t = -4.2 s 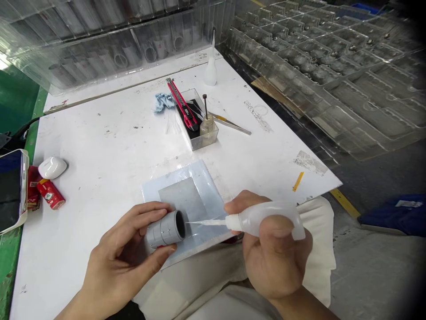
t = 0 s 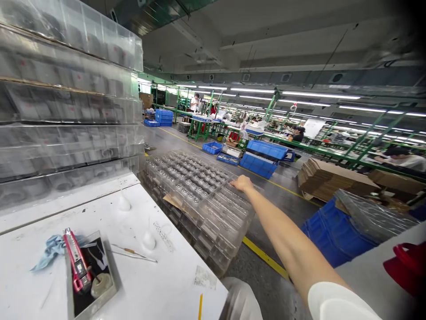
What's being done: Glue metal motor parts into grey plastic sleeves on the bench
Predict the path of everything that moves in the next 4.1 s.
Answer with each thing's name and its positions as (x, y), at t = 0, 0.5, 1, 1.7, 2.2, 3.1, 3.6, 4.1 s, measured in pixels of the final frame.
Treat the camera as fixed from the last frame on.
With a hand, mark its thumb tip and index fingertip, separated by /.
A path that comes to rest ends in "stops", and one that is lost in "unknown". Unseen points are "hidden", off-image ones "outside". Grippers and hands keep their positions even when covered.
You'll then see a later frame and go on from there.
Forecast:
grey and metal motor part: hidden (174, 307) outside hidden hidden hidden outside hidden
right hand: (230, 180)/(233, 178) (178, 314)/(172, 297) outside unknown

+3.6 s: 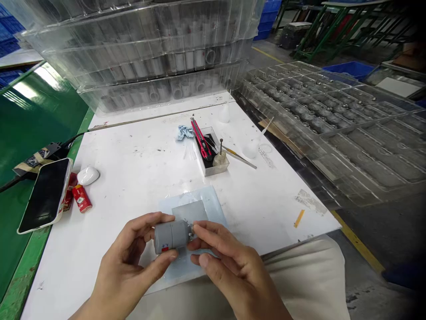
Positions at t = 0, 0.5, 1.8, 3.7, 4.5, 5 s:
grey plastic sleeve with red mark: (170, 236) (174, 224) (182, 228) (186, 243) (188, 245) (168, 236)
thin applicator stick with dark knob: (220, 148) (220, 148) hidden hidden (206, 239) (225, 147)
left hand: (171, 244)/(159, 216) (181, 232)/(180, 207) (183, 241)/(185, 214) (185, 253)/(188, 227) (182, 250)/(190, 228) (172, 245)/(176, 218)
right hand: (202, 252)/(191, 227) (201, 240)/(191, 216) unknown

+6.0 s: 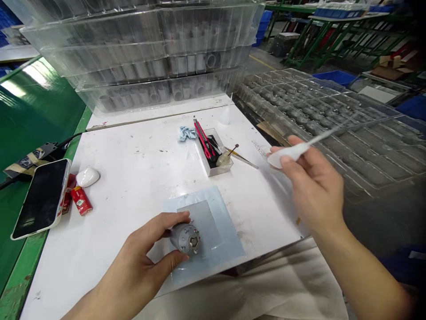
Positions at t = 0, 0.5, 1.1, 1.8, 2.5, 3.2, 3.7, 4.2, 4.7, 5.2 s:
grey plastic sleeve with red mark: (182, 236) (167, 251) (185, 250) (188, 247) (188, 247) (187, 247) (188, 247) (154, 212) (164, 219) (169, 225)
white glue bottle with long nozzle: (285, 156) (279, 213) (302, 248) (278, 251) (270, 245) (270, 245) (318, 234) (257, 150) (248, 150) (248, 150)
grey and metal motor part: (192, 241) (178, 243) (185, 227) (191, 231) (191, 233) (190, 233) (191, 233) (146, 196) (160, 203) (168, 207)
left hand: (179, 245)/(187, 217) (181, 249)/(176, 229) (196, 272)/(187, 218) (195, 257)/(196, 224) (193, 256)/(196, 224) (192, 257)/(195, 225) (193, 255)/(195, 225) (167, 216)/(147, 186) (179, 229)/(161, 191) (186, 236)/(168, 197)
right hand: (278, 156)/(285, 138) (270, 218)/(279, 192) (266, 235)/(271, 222) (287, 249)/(254, 238) (281, 243)/(249, 233) (284, 246)/(252, 235) (339, 222)/(289, 211) (252, 148)/(252, 141) (203, 221)/(190, 227) (198, 222)/(194, 231)

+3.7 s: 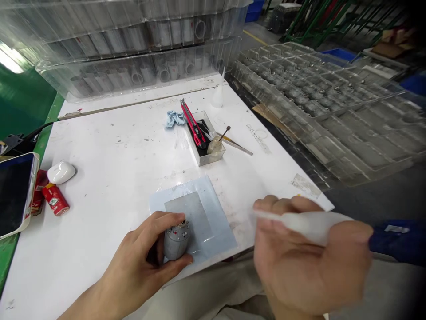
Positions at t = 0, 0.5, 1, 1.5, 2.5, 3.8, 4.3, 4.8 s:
grey plastic sleeve with red mark: (176, 243) (136, 209) (146, 216) (152, 221) (156, 234) (154, 240) stops
white glue bottle with long nozzle: (319, 228) (251, 134) (247, 134) stops
grey and metal motor part: (178, 228) (126, 191) (141, 199) (152, 202) (146, 223) (156, 234) (156, 232) (157, 236)
tiny metal pin: hidden hidden hidden hidden (162, 226) (161, 234) (170, 232) (164, 236)
left hand: (182, 250)/(182, 220) (151, 212)/(127, 180) (164, 225)/(142, 185) (172, 232)/(151, 191) (179, 250)/(158, 200) (178, 243)/(165, 209) (177, 242)/(166, 210) (176, 240)/(168, 211)
right hand: (343, 213)/(286, 202) (246, 132)/(246, 124) (192, 214)/(178, 221) (187, 215)/(182, 225) (170, 220)/(163, 227) (170, 231)/(160, 230) (180, 240)/(165, 238) (174, 238)/(168, 240)

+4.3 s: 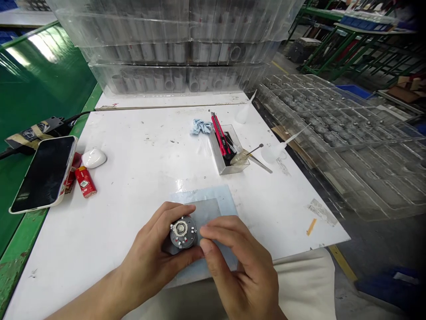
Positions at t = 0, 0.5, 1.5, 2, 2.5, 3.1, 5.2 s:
grey plastic sleeve with red mark: (182, 237) (182, 239) (182, 244) (183, 226) (176, 223) (177, 225) hidden
grey and metal motor part: (182, 230) (183, 234) (183, 240) (178, 209) (173, 204) (175, 205) hidden
thin applicator stick with dark knob: (253, 150) (253, 150) (253, 150) (253, 150) (247, 180) (215, 192) hidden
left hand: (198, 243)/(195, 210) (197, 241)/(198, 212) (193, 241)/(199, 216) (190, 232)/(180, 194) (185, 229)/(183, 192) (186, 232)/(184, 194) unknown
right hand: (208, 242)/(200, 236) (204, 238)/(202, 239) (204, 241)/(200, 245) (255, 159)/(258, 149) (269, 163)/(260, 158) (225, 182)/(217, 182) unknown

